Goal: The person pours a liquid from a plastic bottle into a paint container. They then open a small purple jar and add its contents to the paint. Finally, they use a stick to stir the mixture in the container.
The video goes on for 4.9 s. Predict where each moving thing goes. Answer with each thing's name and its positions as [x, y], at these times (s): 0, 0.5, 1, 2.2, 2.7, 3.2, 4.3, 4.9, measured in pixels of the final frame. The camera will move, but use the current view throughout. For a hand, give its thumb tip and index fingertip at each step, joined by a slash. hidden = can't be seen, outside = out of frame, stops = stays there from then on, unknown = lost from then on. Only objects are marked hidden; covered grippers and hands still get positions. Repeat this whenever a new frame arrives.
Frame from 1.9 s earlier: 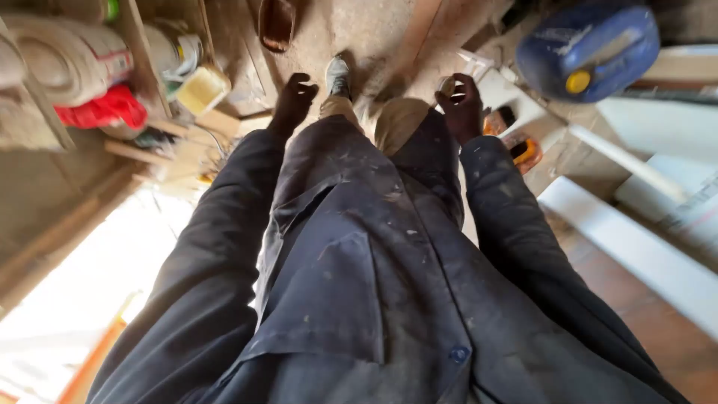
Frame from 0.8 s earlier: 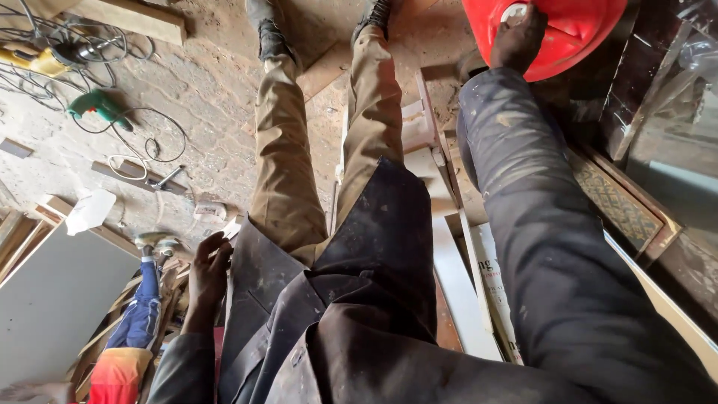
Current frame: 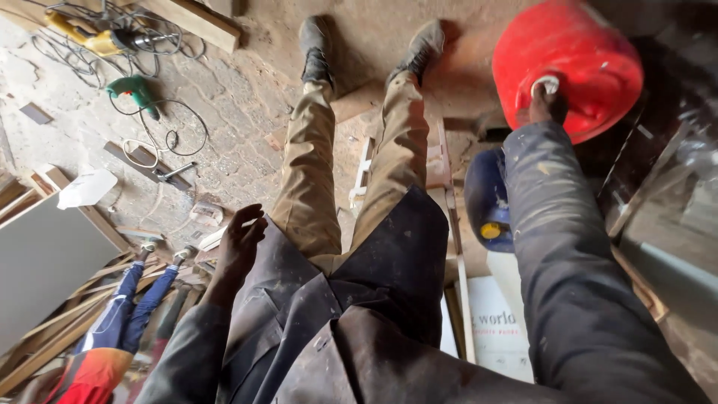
left hand: [264, 218]/[259, 205] [204, 233]/[205, 214] [193, 194]/[198, 187] unknown
right hand: [549, 82]/[551, 89] [406, 74]/[415, 75] outside unknown

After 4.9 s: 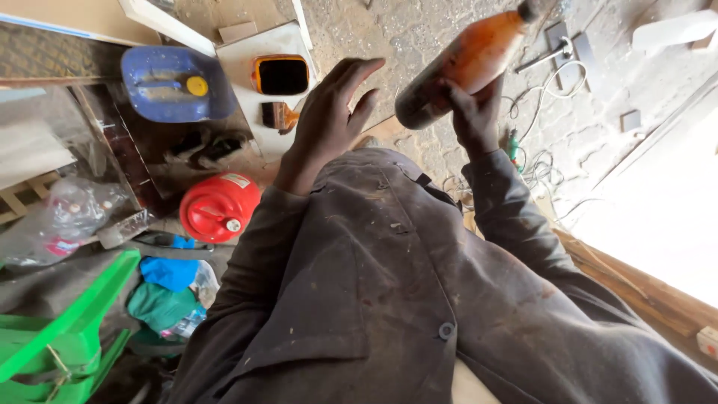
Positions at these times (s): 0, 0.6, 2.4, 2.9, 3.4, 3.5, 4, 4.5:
orange-stained plastic bottle: [462, 67] [290, 100] [189, 127] [188, 130] [183, 133] [173, 136] [225, 151] [281, 143]
dark bottle cap: [530, 10] [290, 71] [183, 110] [183, 113] [179, 114] [166, 116] [220, 133] [298, 114]
left hand: [375, 95]/[379, 64] [312, 130]/[283, 65] [218, 152]/[177, 84] [220, 156]/[172, 98] [218, 158]/[169, 108] [210, 162]/[160, 110] [223, 186]/[195, 114] [213, 153]/[201, 94]
right hand: [436, 98]/[480, 45] [308, 139]/[318, 78] unknown

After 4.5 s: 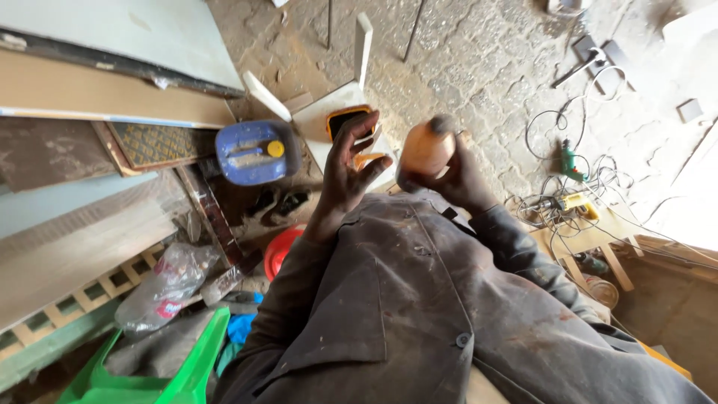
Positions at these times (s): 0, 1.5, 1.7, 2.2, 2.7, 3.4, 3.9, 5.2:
orange-stained plastic bottle: [426, 153] [399, 182] [391, 188] [392, 178] [381, 179] [394, 113] [396, 100] [392, 101]
dark bottle cap: [442, 125] [389, 165] hidden hidden hidden hidden hidden hidden
left hand: [392, 160]/[376, 118] [396, 170]/[399, 159] [399, 176]/[385, 161] [386, 146]/[366, 160] [373, 177]/[353, 174] [345, 109]/[350, 135] [344, 125]/[355, 135] [328, 134]/[337, 140]
right hand: [407, 175]/[430, 136] [388, 204]/[396, 157] [385, 209]/[382, 163] [390, 202]/[395, 165] [386, 195]/[383, 168] [402, 131]/[396, 98] [411, 113]/[403, 89] [409, 114]/[397, 85]

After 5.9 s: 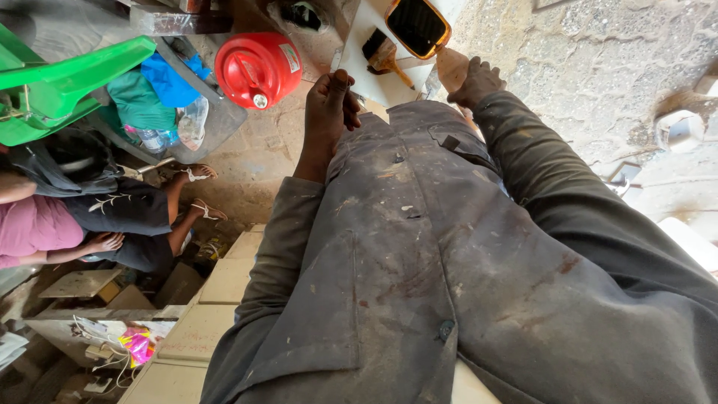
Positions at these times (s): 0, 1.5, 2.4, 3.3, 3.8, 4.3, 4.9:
orange-stained plastic bottle: [453, 70] [456, 72] [457, 74] [475, 59] [491, 64] [509, 62] [496, 119]
left hand: [342, 69]/[351, 85] [346, 84]/[350, 90] [350, 85]/[354, 88] [362, 90]/[367, 86] [372, 93]/[376, 87] [379, 88]/[386, 85] [385, 81]/[383, 79]
right hand: [448, 99]/[474, 62] [450, 103]/[480, 62] [451, 104]/[481, 63] [456, 84]/[487, 57] [472, 88]/[504, 61] [486, 84]/[525, 59] [473, 129]/[514, 117]

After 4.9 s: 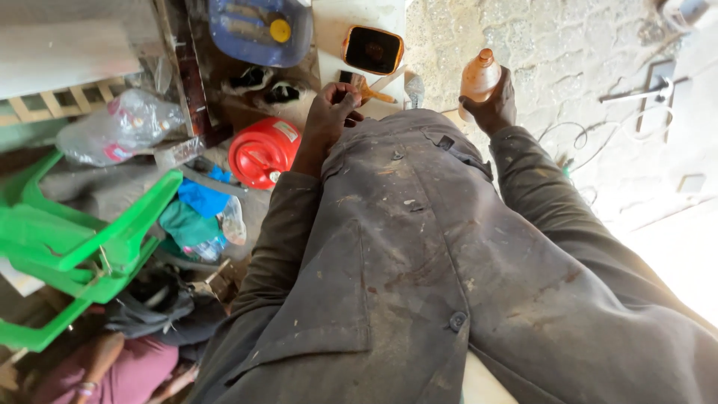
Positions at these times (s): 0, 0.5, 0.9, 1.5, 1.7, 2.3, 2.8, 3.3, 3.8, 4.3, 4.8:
orange-stained plastic bottle: [479, 81] [437, 166] [387, 181] [341, 182] [334, 176] [327, 173] [332, 181] [337, 183] [338, 178] [339, 186] [349, 218]
dark bottle cap: hidden [298, 111] [343, 154] [314, 165] [306, 158] [300, 154] [313, 163] [323, 159] [326, 155] [337, 160] [350, 172]
left hand: [357, 95]/[355, 95] [315, 112]/[315, 108] [348, 152]/[350, 140] [320, 178]/[322, 161] [310, 170]/[314, 152] [306, 163]/[311, 147] [315, 168]/[327, 153] [318, 164]/[337, 146] [320, 159]/[335, 142] [335, 161]/[342, 146] [338, 179]/[366, 156]
right hand: [462, 100]/[495, 70] [416, 173]/[455, 157] [368, 202]/[399, 168] [327, 204]/[350, 165] [323, 203]/[346, 159] [314, 203]/[340, 156] [311, 208]/[348, 160] [313, 211]/[352, 162] [315, 208]/[354, 161] [323, 215]/[360, 170] [320, 232]/[371, 180]

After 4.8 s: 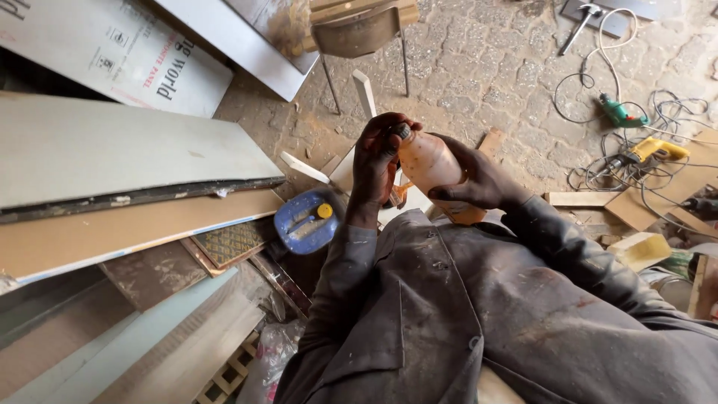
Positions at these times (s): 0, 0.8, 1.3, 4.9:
orange-stained plastic bottle: [435, 172] [411, 171] [455, 181] hidden
left hand: [397, 137]/[402, 118] [334, 124]/[337, 132] [390, 123]/[390, 124] [649, 287]/[649, 270]
right hand: [428, 199]/[423, 137] [452, 201]/[455, 141] [487, 198]/[492, 164] outside

